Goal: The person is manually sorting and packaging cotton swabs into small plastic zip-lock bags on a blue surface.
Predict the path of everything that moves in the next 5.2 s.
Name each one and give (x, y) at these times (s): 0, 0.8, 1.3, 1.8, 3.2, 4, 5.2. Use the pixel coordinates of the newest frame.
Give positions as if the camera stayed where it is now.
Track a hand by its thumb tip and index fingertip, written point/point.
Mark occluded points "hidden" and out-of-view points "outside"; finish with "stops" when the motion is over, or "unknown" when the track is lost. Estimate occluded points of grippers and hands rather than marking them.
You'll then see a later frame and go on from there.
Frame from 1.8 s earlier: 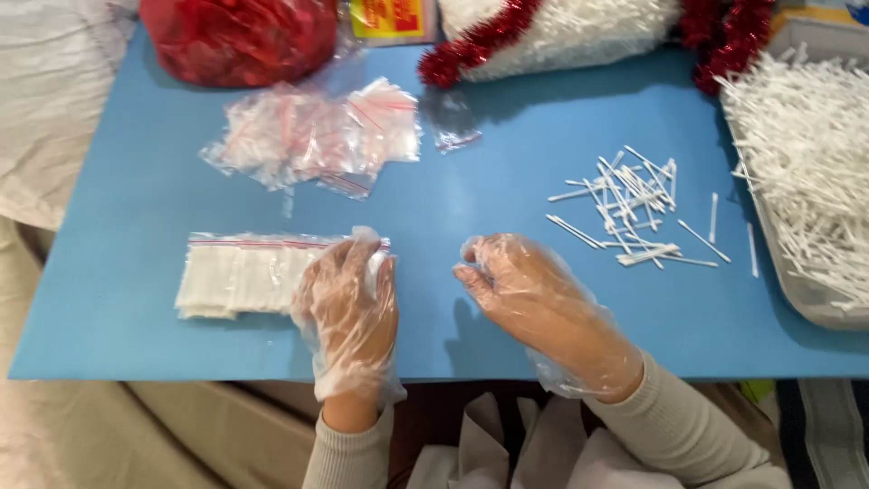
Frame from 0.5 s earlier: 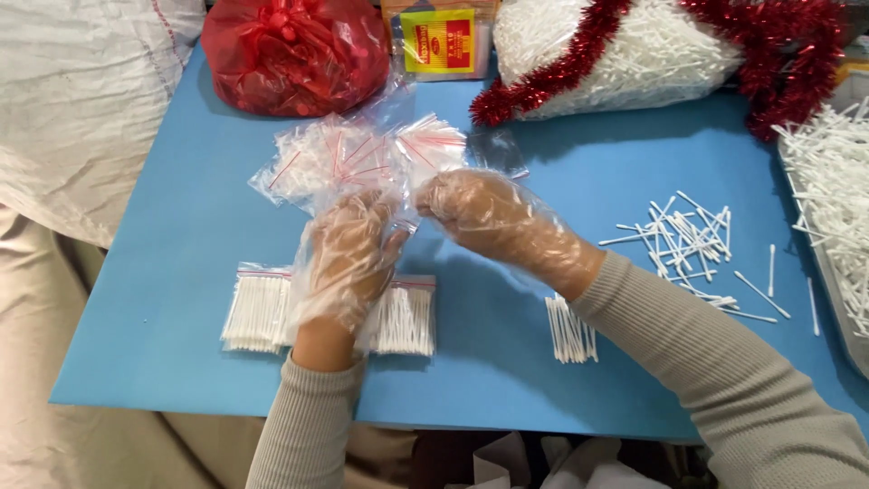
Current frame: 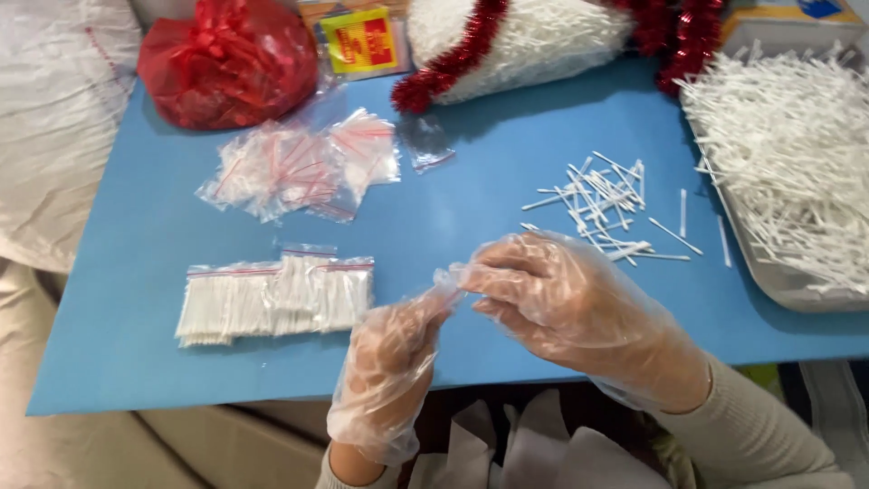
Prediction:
small clear zip-lock bag: (448, 285) (528, 359) (510, 356) (490, 358) (504, 361) (461, 355) (510, 360)
white cotton swab: hidden hidden hidden hidden hidden (515, 287) (556, 341)
left hand: (431, 300)/(433, 287) (509, 354)/(514, 368) (501, 353)/(496, 343) (483, 370)/(476, 354) (522, 376)/(516, 350) (504, 347)/(469, 343) (545, 351)/(520, 337)
right hand: (476, 302)/(458, 275) (566, 351)/(548, 352) (541, 365)/(528, 353) (514, 383)/(514, 359) (507, 375)/(503, 365) (524, 276)/(525, 286) (559, 341)/(560, 327)

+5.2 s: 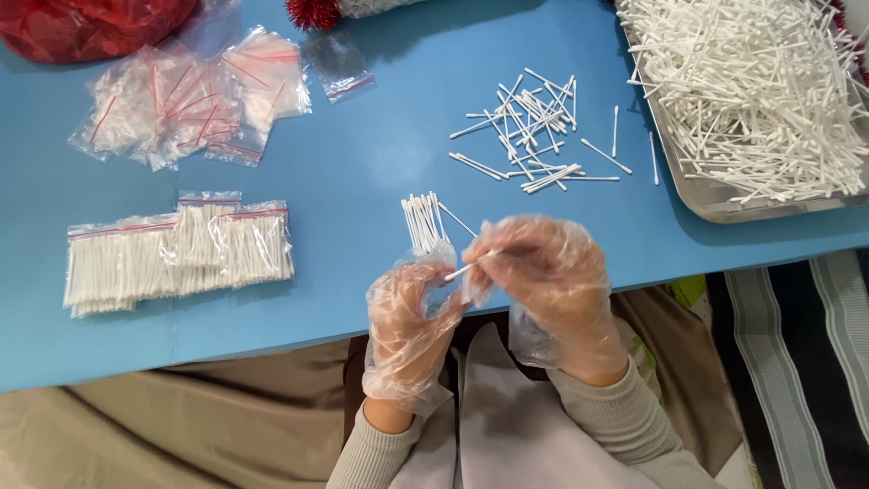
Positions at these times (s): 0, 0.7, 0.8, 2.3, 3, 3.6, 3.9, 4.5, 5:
small clear zip-lock bag: (437, 292) (373, 290) (375, 291) (369, 286) (379, 285) (437, 287) (416, 290) (377, 291) (407, 292)
white cotton swab: (471, 265) (379, 290) (380, 289) hidden hidden hidden hidden hidden hidden
white cotton swab: (458, 220) (458, 220) (458, 220) (371, 283) hidden hidden hidden hidden hidden
white cotton swab: hidden hidden hidden (442, 219) (461, 214) (448, 278) hidden hidden hidden
white cotton swab: hidden hidden hidden hidden (446, 222) (446, 222) (446, 222) (441, 210) (475, 229)
left hand: (473, 280)/(447, 268) (418, 279)/(380, 277) (417, 279)/(380, 279) (418, 272)/(367, 267) (425, 270)/(374, 267) (477, 268)/(442, 262) (460, 279)/(414, 269) (420, 272)/(378, 273) (448, 277)/(406, 274)
right hand: (475, 265)/(474, 249) (451, 212)/(461, 217) (451, 213)/(461, 219) (443, 212)/(450, 216) (453, 220)/(453, 200) (461, 274)/(505, 282) (467, 224)/(462, 235) (451, 208)/(457, 225) (468, 227)/(472, 186)

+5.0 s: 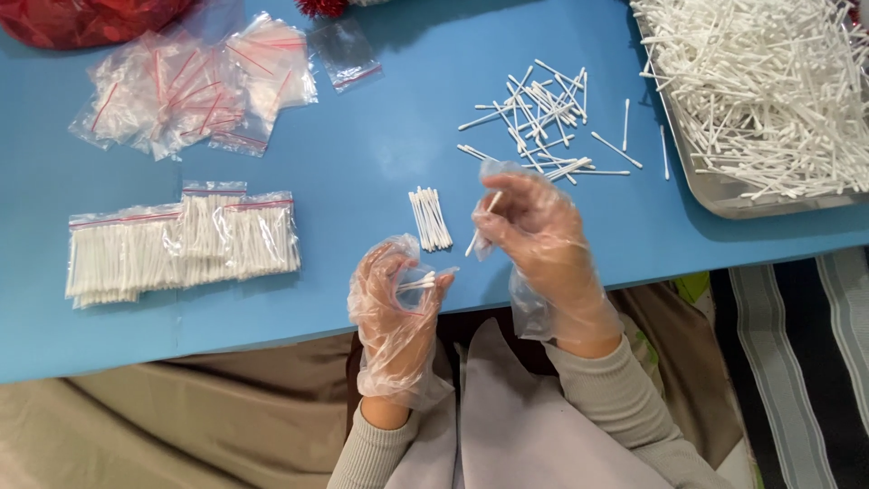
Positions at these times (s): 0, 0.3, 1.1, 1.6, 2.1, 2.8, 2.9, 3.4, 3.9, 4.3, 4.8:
small clear zip-lock bag: (414, 285) (441, 281) (431, 282) (397, 285) (404, 286) (417, 284) (416, 283) (435, 288) (377, 290) (385, 294) (428, 294)
white cotton swab: (483, 223) (479, 253) (434, 277) hidden hidden hidden hidden hidden hidden hidden hidden
white cotton swab: hidden hidden hidden hidden (447, 214) (463, 208) (469, 207) hidden hidden hidden hidden
white cotton swab: hidden hidden hidden hidden hidden (451, 204) (451, 204) (451, 204) (451, 204) (448, 203) (518, 209)
left hand: (455, 270)/(413, 268) (480, 268)/(441, 260) (465, 261)/(422, 258) (435, 266)/(395, 259) (444, 263)/(403, 255) (455, 262)/(418, 252) (455, 263)/(418, 252) (475, 273)/(440, 251) (413, 273)/(377, 260) (423, 272)/(386, 262) (476, 287)/(432, 261)
right hand: (476, 220)/(481, 179) (487, 241)/(487, 239) (458, 280)/(445, 259) (431, 211)/(446, 218) (453, 213)/(451, 224) (460, 206)/(458, 209) (469, 206)/(466, 182) (446, 281)/(441, 283) (443, 207)/(447, 211) (459, 211)/(464, 219) (511, 210)/(520, 167)

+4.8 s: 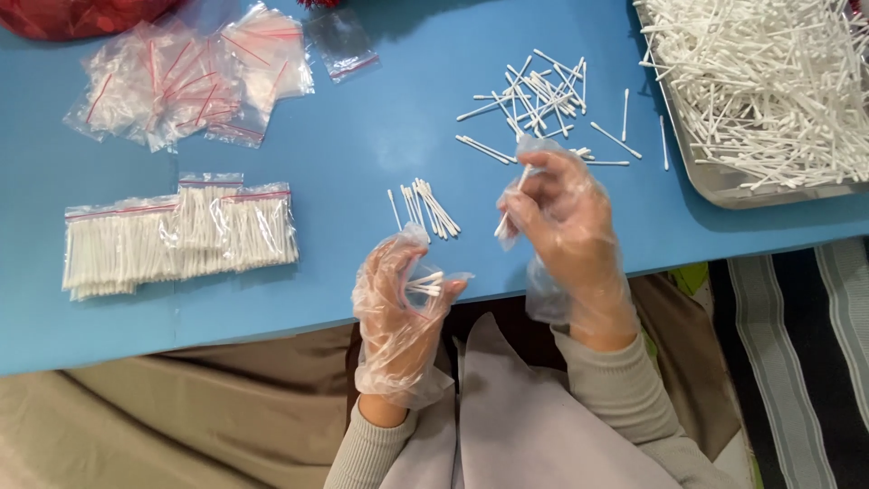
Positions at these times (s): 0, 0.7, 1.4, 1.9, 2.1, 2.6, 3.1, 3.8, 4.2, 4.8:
small clear zip-lock bag: (424, 285) (421, 286) (403, 287) (412, 288) (413, 288) (439, 285) (396, 281) (389, 288) (398, 287) (406, 285)
white cotton swab: hidden hidden (441, 204) (460, 211) (463, 210) (479, 273) hidden hidden hidden hidden
left hand: (472, 278)/(427, 252) (464, 275)/(426, 253) (442, 270)/(405, 254) (451, 268)/(415, 253) (453, 270)/(417, 255) (479, 272)/(439, 252) (438, 267)/(398, 251) (427, 269)/(388, 256) (435, 267)/(399, 254) (441, 266)/(406, 253)
right hand: (507, 202)/(516, 157) (492, 237)/(479, 230) (441, 205)/(448, 221) (449, 207)/(448, 200) (459, 208)/(456, 187) (487, 246)/(491, 244) (451, 206)/(458, 204) (450, 208)/(458, 226) (454, 198)/(458, 214) (462, 194)/(463, 187)

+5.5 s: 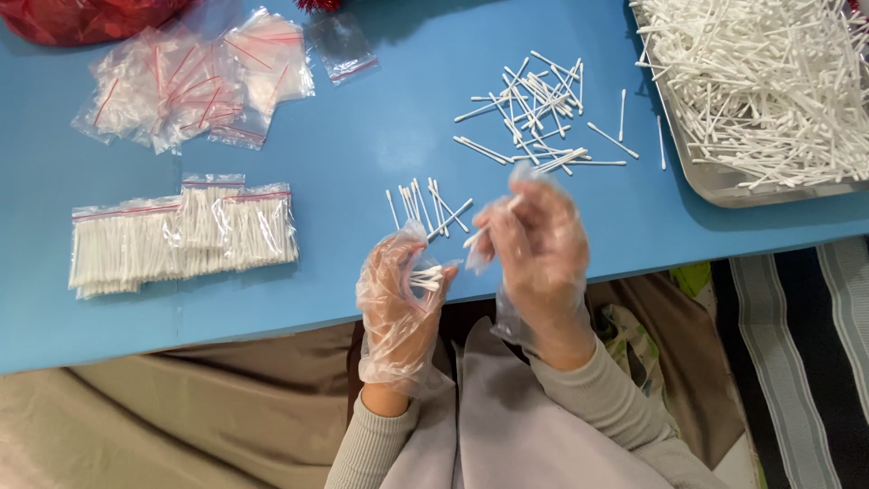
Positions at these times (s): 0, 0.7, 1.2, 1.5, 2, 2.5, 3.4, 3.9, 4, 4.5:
small clear zip-lock bag: (424, 278) (394, 277) (382, 281) (399, 276) (423, 276) (379, 278) (420, 277) (425, 283) (413, 283) (389, 285)
white cotton swab: (449, 219) (449, 219) (446, 206) (456, 229) (431, 269) hidden hidden hidden hidden hidden
white cotton swab: (449, 209) (449, 209) (449, 209) (449, 209) (449, 209) (439, 196) (467, 244) hidden hidden hidden
left hand: (463, 259)/(426, 245) (433, 257)/(395, 242) (420, 258)/(384, 250) (433, 255)/(392, 242) (453, 251)/(421, 242) (417, 255)/(378, 252) (450, 257)/(417, 249) (463, 261)/(424, 249) (456, 264)/(417, 252) (427, 260)/(390, 257)
right hand: (492, 221)/(505, 182) (483, 194)/(476, 189) (475, 203)/(475, 212) (491, 218)/(491, 234) (454, 256)/(459, 263) (435, 206)/(449, 208) (476, 227)/(470, 204) (448, 267)/(431, 251) (467, 230)/(449, 222) (437, 199)/(449, 211)

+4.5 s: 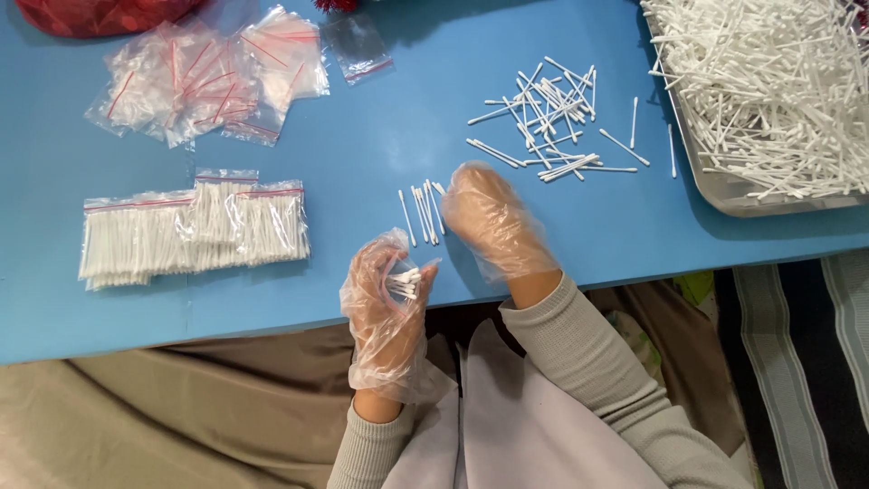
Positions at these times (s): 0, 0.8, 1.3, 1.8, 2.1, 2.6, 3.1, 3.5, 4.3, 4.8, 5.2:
small clear zip-lock bag: (403, 283) (437, 280) (433, 282) (398, 281) (402, 281) (440, 288) (409, 282) (372, 279) (433, 279) (432, 277) (377, 269)
white cotton swab: (445, 197) (482, 245) hidden hidden hidden hidden hidden hidden hidden hidden hidden
white cotton swab: (453, 204) (453, 204) (453, 204) (451, 194) (469, 206) (471, 270) hidden hidden hidden hidden hidden
white cotton swab: hidden (437, 208) (437, 208) (437, 208) (437, 208) (437, 208) (437, 208) (436, 203) (489, 231) (441, 257) hidden
left hand: (442, 259)/(404, 255) (477, 258)/(438, 246) (466, 261)/(439, 253) (436, 259)/(398, 254) (441, 260)/(404, 255) (473, 271)/(442, 253) (449, 264)/(413, 251) (412, 259)/(375, 252) (476, 256)/(434, 242) (469, 256)/(432, 241) (421, 251)/(381, 242)
right hand: (447, 200)/(458, 212) (494, 230)/(500, 208) (468, 246)/(452, 220) (464, 206)/(468, 219) (465, 216)/(469, 211) (471, 259)/(477, 241) (462, 236)/(457, 230) (434, 201)/(444, 202) (484, 229)/(499, 188) (463, 274)/(446, 243) (426, 206)/(436, 210)

